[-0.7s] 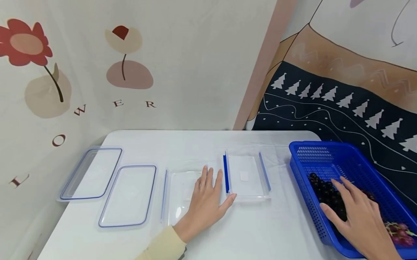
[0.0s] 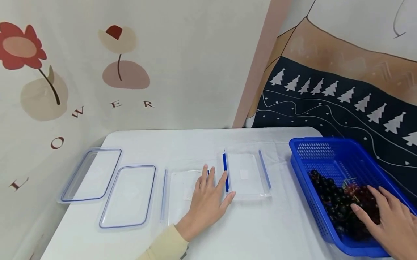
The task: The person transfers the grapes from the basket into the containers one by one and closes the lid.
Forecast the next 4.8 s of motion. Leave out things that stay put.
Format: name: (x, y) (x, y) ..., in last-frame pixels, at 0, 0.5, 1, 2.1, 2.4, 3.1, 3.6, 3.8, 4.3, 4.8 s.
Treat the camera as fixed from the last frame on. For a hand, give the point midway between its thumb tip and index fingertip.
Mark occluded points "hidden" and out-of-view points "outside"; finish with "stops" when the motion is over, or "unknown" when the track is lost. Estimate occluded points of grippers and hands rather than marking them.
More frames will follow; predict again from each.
dark red grape bunch: (362, 204) (368, 209) (367, 215) (404, 199) (397, 198) (380, 194) (322, 180) (304, 176) (270, 168) (246, 180)
right hand: (359, 195) (366, 202) (368, 205) outside unknown

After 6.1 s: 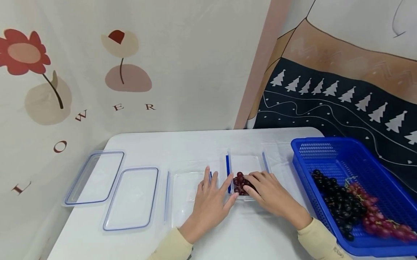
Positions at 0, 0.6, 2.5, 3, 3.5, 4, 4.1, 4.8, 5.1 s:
pink-red grape bunch: (389, 228) (389, 228) hidden hidden (366, 190) (341, 177) (334, 176) (277, 172) (263, 168)
right hand: (239, 182) (274, 179) unknown

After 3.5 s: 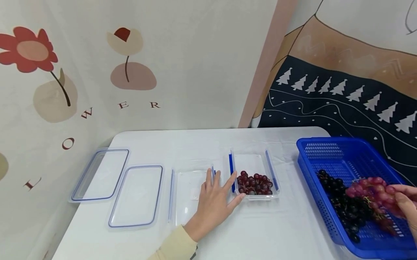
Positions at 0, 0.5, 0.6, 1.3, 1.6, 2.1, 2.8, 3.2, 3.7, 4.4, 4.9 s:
pink-red grape bunch: (374, 192) (348, 179) (341, 177) (283, 173) (268, 168) (251, 162) (247, 167) (247, 169) (247, 169) (248, 169) (252, 169)
right hand: (388, 188) (361, 177) (352, 175) (289, 169) (273, 165) (253, 157) (245, 164) (249, 169) (246, 167) (248, 170) (265, 175)

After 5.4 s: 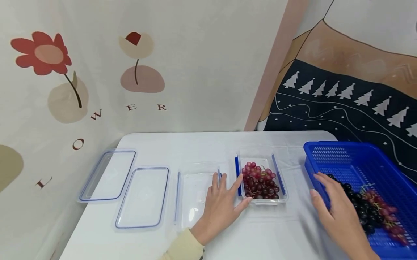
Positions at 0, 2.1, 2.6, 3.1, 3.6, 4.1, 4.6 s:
elongated red grape bunch with green stem: (384, 213) hidden hidden hidden (392, 188) (381, 188) (356, 184)

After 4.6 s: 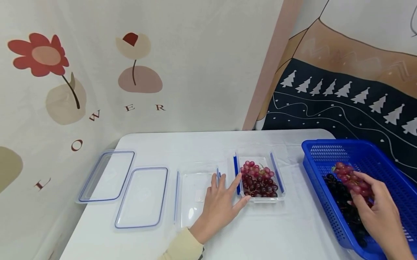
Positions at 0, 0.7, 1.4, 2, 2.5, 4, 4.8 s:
elongated red grape bunch with green stem: (353, 181) (314, 179) (272, 165) (255, 157) stops
left hand: (240, 185) (240, 186) (240, 186) (240, 185) (240, 185) (226, 188) (218, 200)
right hand: (351, 182) (309, 176) (269, 165) (254, 157) (248, 156) (256, 160) (295, 171)

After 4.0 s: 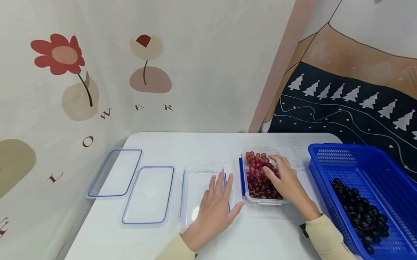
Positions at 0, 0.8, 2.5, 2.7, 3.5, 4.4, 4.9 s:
black grape bunch: (366, 217) (366, 217) (360, 212) (360, 213) (366, 216) (372, 213) (351, 210)
left hand: (232, 188) (223, 200) (196, 202) stops
right hand: (262, 162) (301, 174) (352, 214) (350, 215) (363, 204) (386, 198) (362, 192)

